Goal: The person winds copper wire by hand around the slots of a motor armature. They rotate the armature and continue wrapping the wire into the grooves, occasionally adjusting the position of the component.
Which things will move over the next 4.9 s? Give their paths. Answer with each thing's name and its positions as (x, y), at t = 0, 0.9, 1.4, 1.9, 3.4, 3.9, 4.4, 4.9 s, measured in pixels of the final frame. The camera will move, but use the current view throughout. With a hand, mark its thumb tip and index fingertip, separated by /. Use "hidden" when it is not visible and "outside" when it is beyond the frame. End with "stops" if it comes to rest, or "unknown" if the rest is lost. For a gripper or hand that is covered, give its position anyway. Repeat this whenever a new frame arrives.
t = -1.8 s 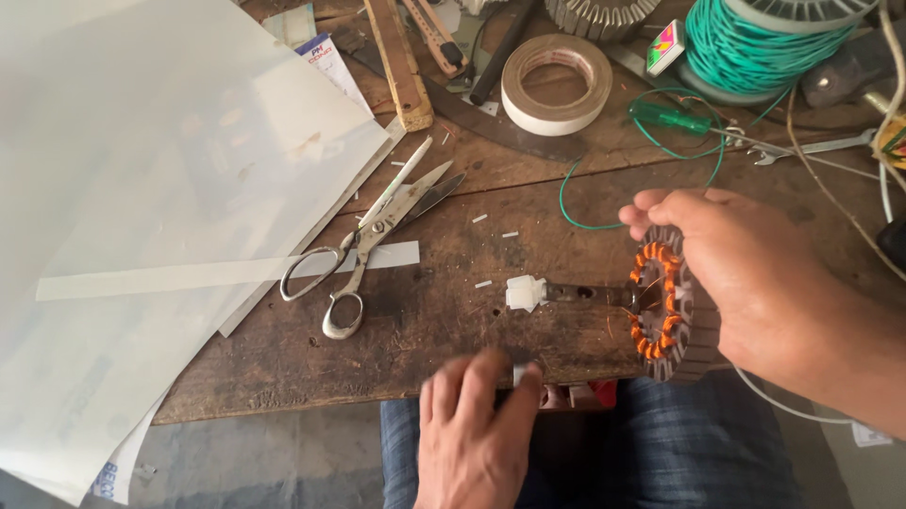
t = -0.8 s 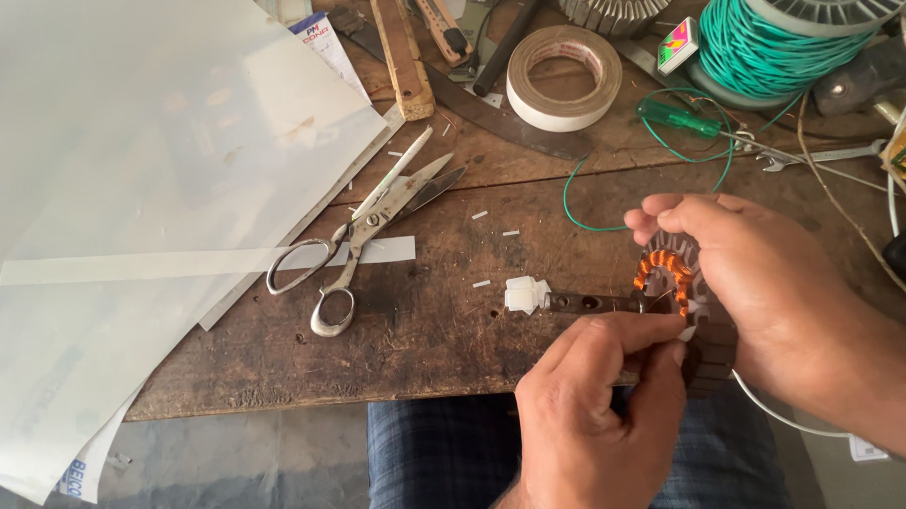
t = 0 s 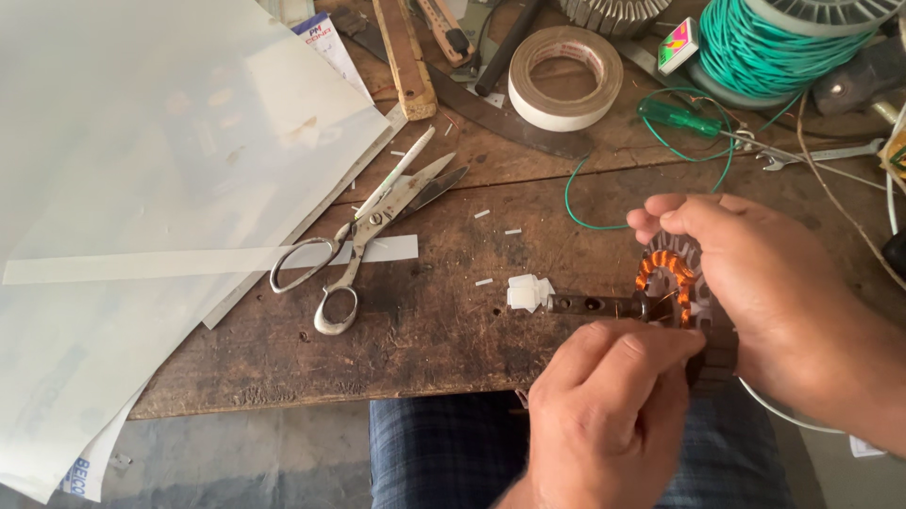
left hand: (671, 360)/(688, 332) (672, 370)/(687, 344) (677, 352)/(680, 333) (678, 358)/(684, 339) (701, 335)/(680, 322) (701, 335)/(710, 287) (689, 327)/(720, 278) (674, 336)/(701, 236)
right hand: (676, 217)/(655, 216) (674, 223)/(655, 222) (673, 215)/(657, 214) (675, 218)/(654, 217) (660, 245)/(650, 251) (664, 249)/(654, 259) (666, 251)/(658, 259) (686, 248)/(668, 256)

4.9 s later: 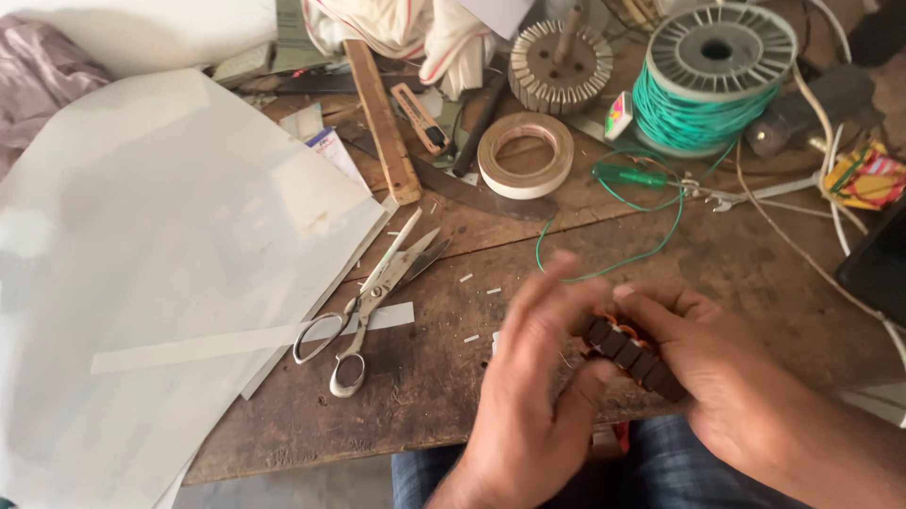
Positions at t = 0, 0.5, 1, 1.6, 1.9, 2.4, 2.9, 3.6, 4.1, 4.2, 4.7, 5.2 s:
motor armature with copper windings: (627, 353) (628, 339) (634, 334) (633, 331) (623, 333) (622, 331) (619, 328) (615, 327) (607, 324) (608, 324) (606, 328) (620, 357)
long white insulation strip: (255, 338) (255, 338) (255, 338) (255, 338) (255, 338) (255, 338) (255, 338) (234, 378) (218, 384) stops
left hand: (595, 378)/(587, 297) (622, 364)/(568, 261) (645, 354)/(587, 270) (653, 352)/(592, 248) (556, 234)/(559, 201) (648, 188)/(648, 179) (436, 235)/(439, 214) (248, 382)/(208, 342) (308, 390)/(281, 346) (345, 366)/(328, 332) (556, 336)/(533, 354) (549, 336)/(538, 338)
right hand: (629, 295)/(618, 303) (677, 306)/(659, 316) (676, 302)/(645, 323) (673, 300)/(645, 306) (668, 301)/(646, 307) (662, 298)/(647, 307) (666, 301)/(643, 301) (656, 296)/(631, 314) (637, 276)/(630, 290) (642, 282)/(622, 312) (647, 278)/(622, 300) (617, 241)/(604, 255)

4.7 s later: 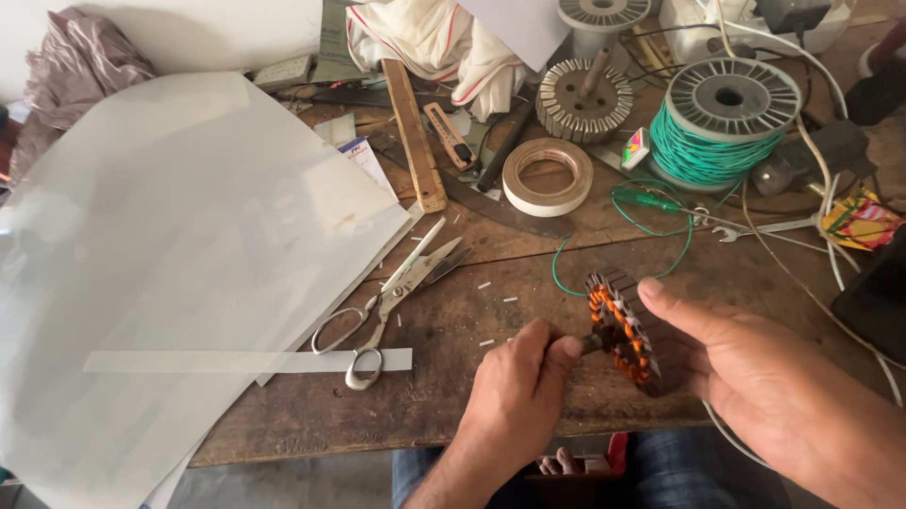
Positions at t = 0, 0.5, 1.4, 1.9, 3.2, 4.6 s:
motor armature with copper windings: (623, 335) (635, 363) (635, 345) (639, 340) (630, 355) (632, 346)
small white insulation piece: hidden hidden hidden hidden (528, 396) (610, 364)
left hand: (578, 337)/(554, 354) (573, 335)/(561, 338) (618, 375)/(616, 377) (616, 360)/(613, 374) (527, 406)/(523, 398) (609, 383)/(598, 368)
right hand: (662, 292)/(636, 313) (635, 258)/(621, 271) (622, 275)/(611, 270) (620, 272)/(612, 270) (594, 258)/(595, 281) (599, 259)/(598, 277)

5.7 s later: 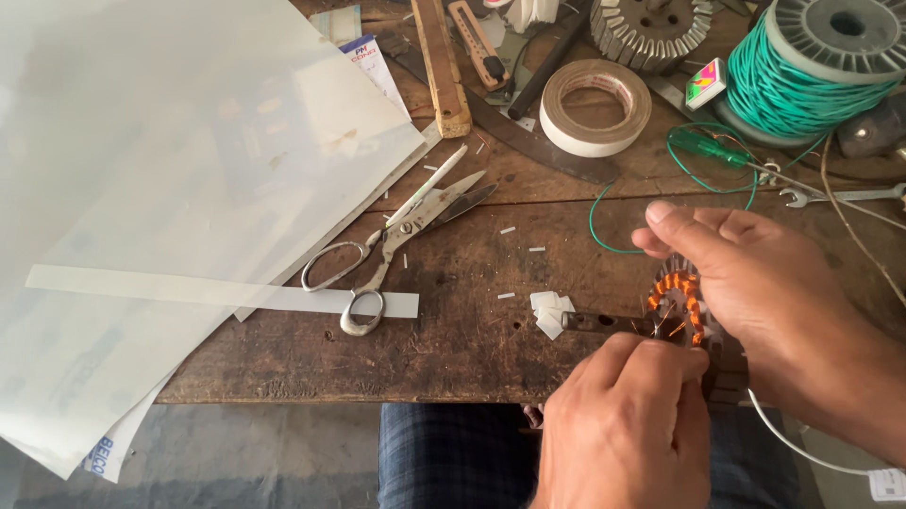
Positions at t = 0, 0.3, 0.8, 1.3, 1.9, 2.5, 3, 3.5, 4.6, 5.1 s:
motor armature with copper windings: (694, 322) (691, 314) (697, 327) (698, 324) (713, 302) (690, 340) (705, 339) (712, 339) (698, 338) (723, 333)
left hand: (688, 390)/(690, 366) (676, 387)/(689, 366) (692, 373)/(697, 355) (693, 375)/(705, 349) (663, 330)/(699, 297) (687, 375)/(687, 356) (706, 362)/(716, 310) (710, 356)/(723, 311) (710, 360)/(710, 288) (723, 332)/(744, 252)
right hand: (664, 213)/(660, 233) (664, 218)/(659, 238) (662, 208)/(659, 234) (661, 203)/(661, 228) (741, 183)/(711, 203) (681, 283)/(680, 287) (688, 279)/(685, 286) (690, 281)/(690, 285) (700, 289)/(690, 296) (746, 292)/(702, 307)

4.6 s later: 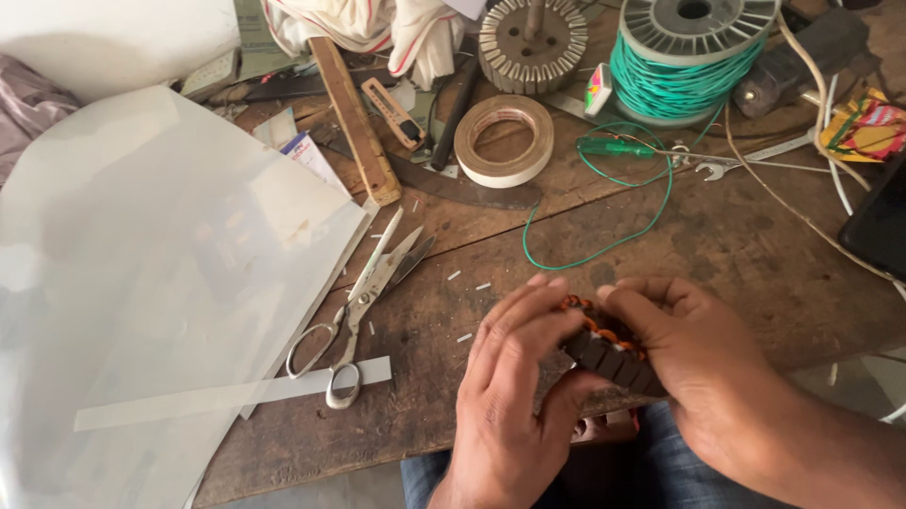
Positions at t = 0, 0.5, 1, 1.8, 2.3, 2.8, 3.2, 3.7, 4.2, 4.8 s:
motor armature with copper windings: (612, 349) (627, 341) (618, 322) (621, 317) (623, 316) (609, 315) (615, 349) (615, 353) (640, 354) (636, 351)
left hand: (603, 378)/(573, 317) (600, 352)/(591, 279) (619, 362)/(576, 248) (623, 329)/(596, 251) (623, 336)/(583, 248) (574, 355)/(544, 357) (558, 368)/(539, 380) (568, 439)/(577, 401) (497, 334)/(503, 333) (507, 421)/(490, 373)
right hand: (621, 294)/(619, 301) (656, 289)/(629, 309) (656, 289)/(628, 296) (659, 279)/(637, 289) (645, 277)/(623, 300) (641, 277)/(619, 296) (684, 257)/(655, 278) (604, 247)/(598, 253) (618, 255)/(612, 261) (615, 246)/(608, 249)

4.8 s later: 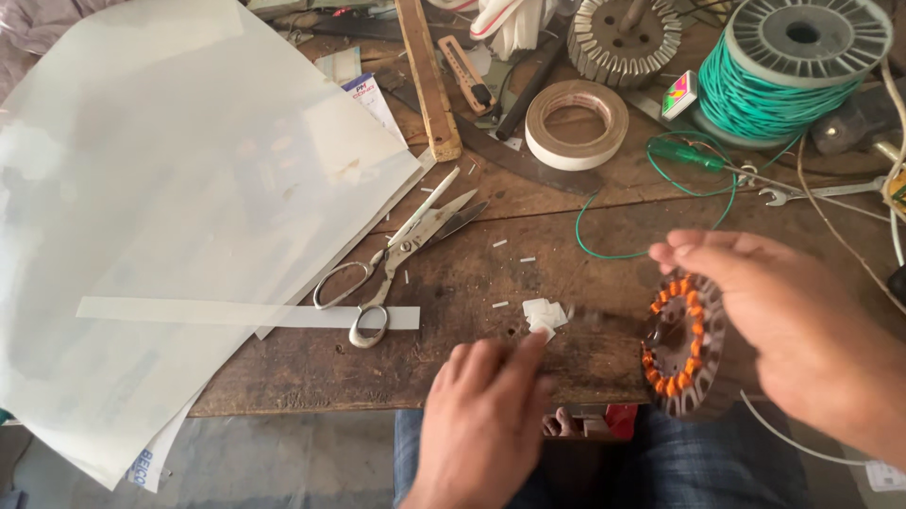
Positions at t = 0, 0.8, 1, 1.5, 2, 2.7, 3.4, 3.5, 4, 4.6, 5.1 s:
small white insulation piece: (541, 331) (601, 366) (618, 365) (664, 362) hidden hidden (645, 370) (650, 367) hidden hidden hidden
left hand: (544, 385)/(536, 336) (594, 389)/(574, 354) (630, 386)/(634, 364) (655, 378)/(647, 352) (658, 378)/(652, 367) (665, 368)/(659, 378) (641, 389)/(638, 357) (650, 382)/(638, 359) (653, 385)/(648, 370) (650, 395)/(651, 370) (664, 418)/(660, 391)
right hand: (689, 239)/(675, 242) (662, 239)/(644, 250) (665, 239)/(647, 249) (665, 242)/(646, 247) (666, 244)/(648, 254) (683, 256)/(668, 249) (684, 251)/(667, 244) (685, 251)/(668, 244) (685, 255)/(665, 250) stops

